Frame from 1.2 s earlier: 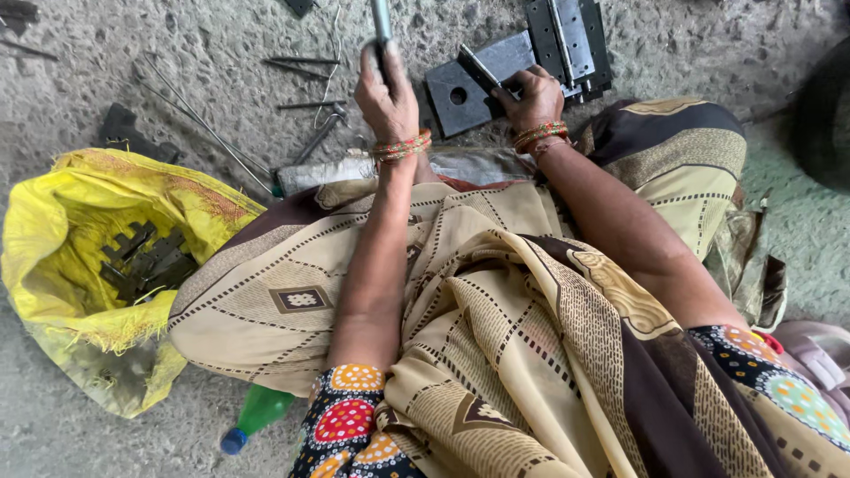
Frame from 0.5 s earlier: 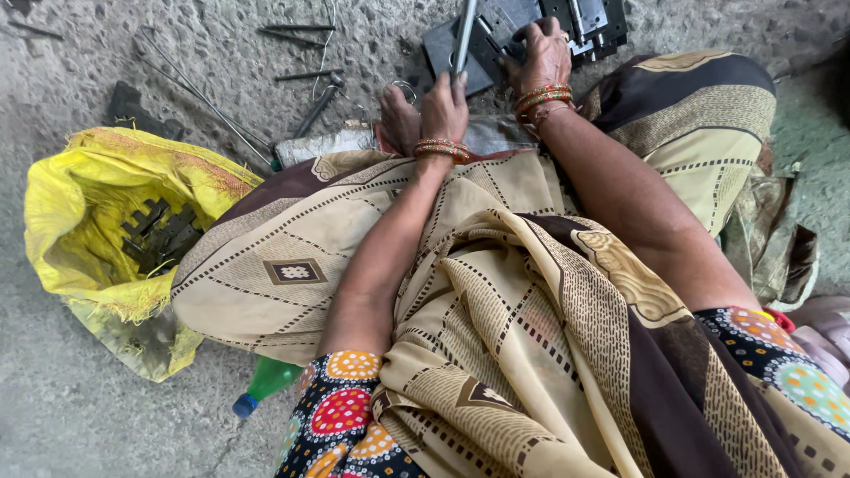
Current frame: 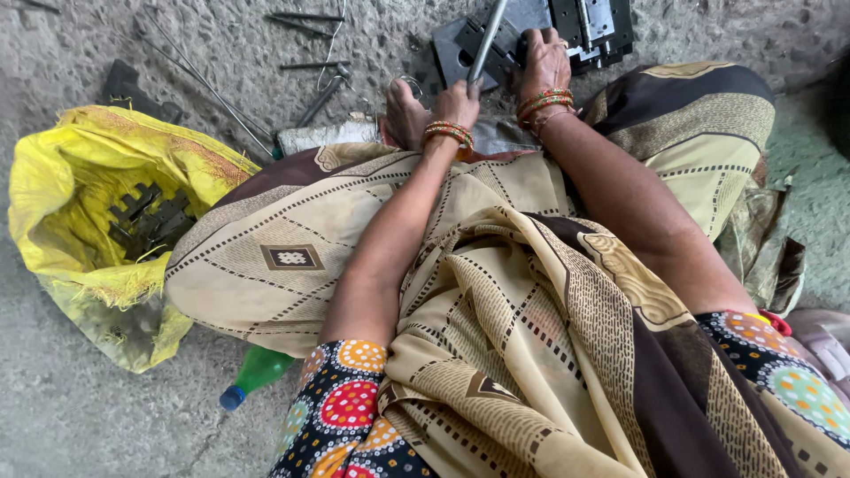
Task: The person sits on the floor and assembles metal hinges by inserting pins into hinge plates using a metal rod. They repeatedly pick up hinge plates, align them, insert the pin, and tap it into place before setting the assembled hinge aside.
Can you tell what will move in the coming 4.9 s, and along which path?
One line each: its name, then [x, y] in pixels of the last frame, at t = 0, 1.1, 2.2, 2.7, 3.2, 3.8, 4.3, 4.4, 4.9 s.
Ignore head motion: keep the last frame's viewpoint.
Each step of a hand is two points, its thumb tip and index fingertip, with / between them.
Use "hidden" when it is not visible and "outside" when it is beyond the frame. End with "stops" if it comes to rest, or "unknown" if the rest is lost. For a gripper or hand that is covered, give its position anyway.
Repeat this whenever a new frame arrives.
metal rod: [487, 40] [464, 60] [419, 19] [367, 37] [370, 28] [366, 17] [362, 3] outside outside
dark metal hinge: [497, 52] [513, 52] [529, 13] outside outside outside outside outside outside
left hand: [477, 78]/[468, 96] [447, 102]/[427, 92] [416, 63]/[412, 73] [386, 83]/[375, 85] [394, 75]/[376, 77] [388, 62]/[373, 60] [397, 51]/[370, 48] [398, 48]/[370, 45] [395, 21]/[366, 20]
right hand: [511, 73]/[527, 37] [505, 74]/[512, 69] [528, 23]/[538, 7] outside outside outside [546, 0]/outside [543, 9]/outside outside

